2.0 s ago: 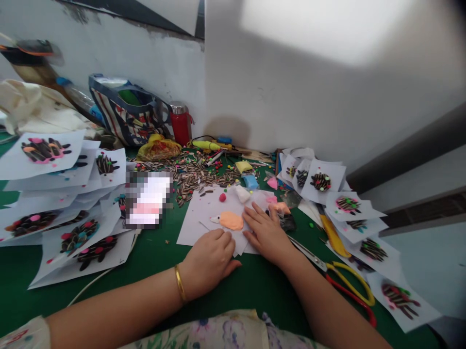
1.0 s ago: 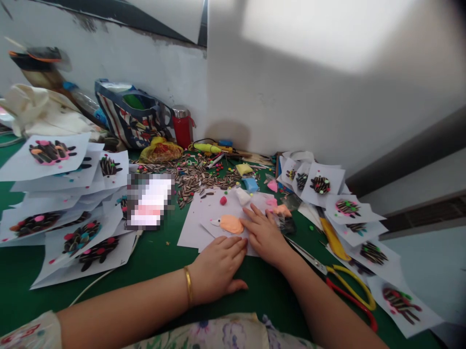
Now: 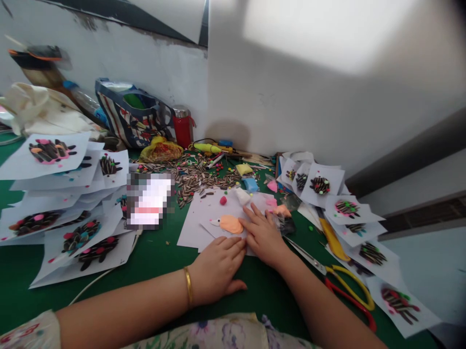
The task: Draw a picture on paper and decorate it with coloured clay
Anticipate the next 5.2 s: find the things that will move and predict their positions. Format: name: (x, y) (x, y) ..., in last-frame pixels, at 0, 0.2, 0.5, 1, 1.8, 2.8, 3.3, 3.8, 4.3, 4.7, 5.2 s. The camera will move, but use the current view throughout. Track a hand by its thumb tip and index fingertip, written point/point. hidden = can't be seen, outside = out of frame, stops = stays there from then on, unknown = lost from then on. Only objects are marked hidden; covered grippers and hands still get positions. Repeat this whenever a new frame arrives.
left hand: (248, 291)/(250, 249) (248, 291)/(251, 249) (248, 289)/(251, 249) (249, 289)/(251, 249) (247, 290)/(250, 249) (247, 290)/(250, 249) (247, 290)/(251, 249) (246, 289)/(250, 249) (251, 306)/(254, 262) (250, 302)/(253, 262) (250, 302)/(253, 262)
right hand: (251, 233)/(238, 221) (253, 231)/(239, 221) (252, 232)/(238, 221) (251, 233)/(239, 219) (254, 231)/(240, 221) (252, 239)/(239, 226) (259, 243)/(242, 231) (257, 241)/(239, 232) (260, 241)/(242, 231) (259, 239)/(242, 230) (251, 233)/(239, 220)

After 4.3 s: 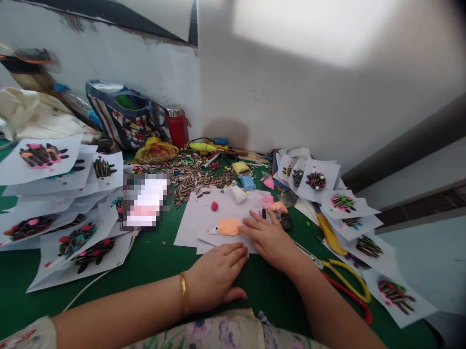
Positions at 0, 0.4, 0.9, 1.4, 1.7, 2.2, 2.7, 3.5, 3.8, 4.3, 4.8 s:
left hand: (248, 303)/(251, 260) (247, 299)/(250, 260) (247, 299)/(250, 259) (246, 299)/(250, 258) (242, 272)/(244, 248) (216, 215)/(220, 205) (209, 214)/(220, 212) (217, 221)/(224, 218) stops
right hand: (257, 238)/(238, 230) (255, 237)/(239, 228) (247, 230)/(235, 218) (245, 227)/(236, 217) (244, 227)/(237, 218) (246, 230)/(233, 219) (246, 230)/(233, 220) (242, 228)/(232, 220) (243, 229)/(232, 218) (244, 228)/(234, 221) (245, 232)/(232, 222)

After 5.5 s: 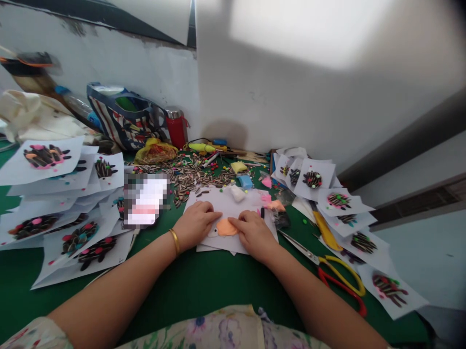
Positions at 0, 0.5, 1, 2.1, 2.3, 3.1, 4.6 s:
left hand: (213, 219)/(224, 215) (215, 222)/(226, 221) (210, 220)/(224, 219) (212, 220)/(224, 218) (212, 220)/(224, 219) (212, 220)/(224, 219) (210, 208)/(214, 198)
right hand: (241, 230)/(229, 220) (240, 230)/(227, 219) (250, 234)/(234, 226) (250, 240)/(235, 232) (250, 241)/(235, 235) (252, 240)/(236, 236) (244, 227)/(235, 215)

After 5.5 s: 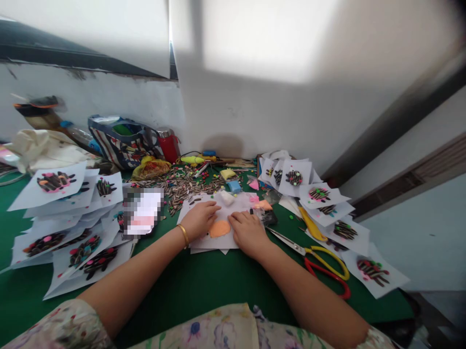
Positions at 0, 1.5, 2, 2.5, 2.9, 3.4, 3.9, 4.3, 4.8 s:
black clay in plastic wrapper: (269, 219) (224, 219) (221, 229) (220, 231) (221, 229) (223, 228) (229, 228) (226, 230) (247, 204)
small piece of black clay: hidden hidden hidden hidden hidden hidden hidden (214, 226) (210, 217)
left hand: (216, 215)/(222, 209) (212, 221)/(216, 218) (219, 230)/(217, 230) (218, 232)/(217, 233) (216, 229)/(218, 231) (216, 228)/(214, 232) (212, 223)/(214, 224) (213, 224)/(210, 230) (210, 217)/(210, 220)
right hand: (235, 230)/(227, 218) (222, 224)/(219, 216) (222, 227)/(219, 229) (220, 231)/(217, 233) (224, 229)/(219, 228) (219, 233)/(216, 227) (222, 227)/(224, 230) (222, 229)/(221, 232) (246, 206)/(242, 196)

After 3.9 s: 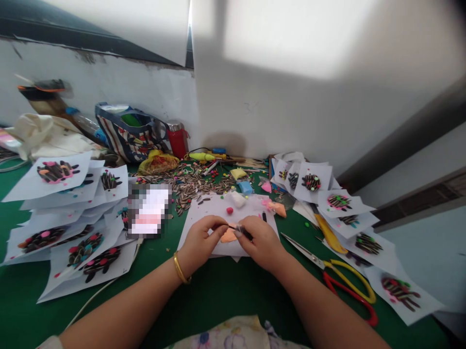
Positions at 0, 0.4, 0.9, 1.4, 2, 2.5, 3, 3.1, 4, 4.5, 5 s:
black clay in plastic wrapper: (244, 233) (240, 236) (261, 207) stops
small piece of black clay: hidden (228, 230) (225, 220) (230, 233) (254, 211) (242, 220) (237, 222) (237, 219) (243, 224) (238, 223) (234, 221)
left hand: (226, 227)/(228, 228) (227, 228)/(223, 234) (225, 220)/(224, 223) (232, 230)/(229, 233) (213, 220)/(223, 216) (218, 229)/(225, 226) (223, 232)/(231, 225) stops
right hand: (238, 232)/(239, 236) (237, 234)/(235, 237) (261, 209)/(257, 198) (231, 237)/(225, 225) (255, 213)/(251, 212) (244, 222)/(240, 221) (248, 228)/(236, 220) (249, 228)/(238, 216) (256, 230)/(242, 222) (255, 230)/(241, 225) (250, 232)/(235, 220)

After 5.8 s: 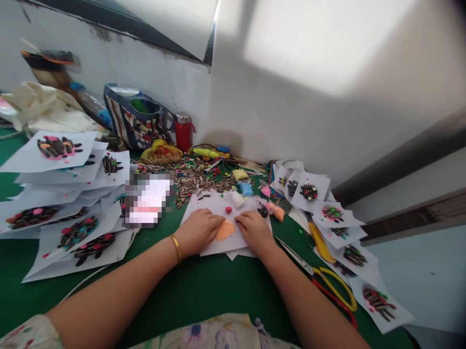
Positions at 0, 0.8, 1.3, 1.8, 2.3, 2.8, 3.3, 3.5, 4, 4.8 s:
small piece of black clay: (236, 220) (236, 225) (237, 225) (241, 231) (242, 234) (241, 226) (239, 227) (243, 229) (244, 226) (239, 225)
right hand: (241, 222)/(235, 218) (245, 236)/(238, 224) (246, 236)/(238, 223) (247, 238)/(239, 231) (246, 239)/(242, 236) (250, 230)/(240, 226) (252, 235)/(239, 228) (254, 231)/(243, 225) (253, 233)/(243, 227) (241, 227)/(236, 226)

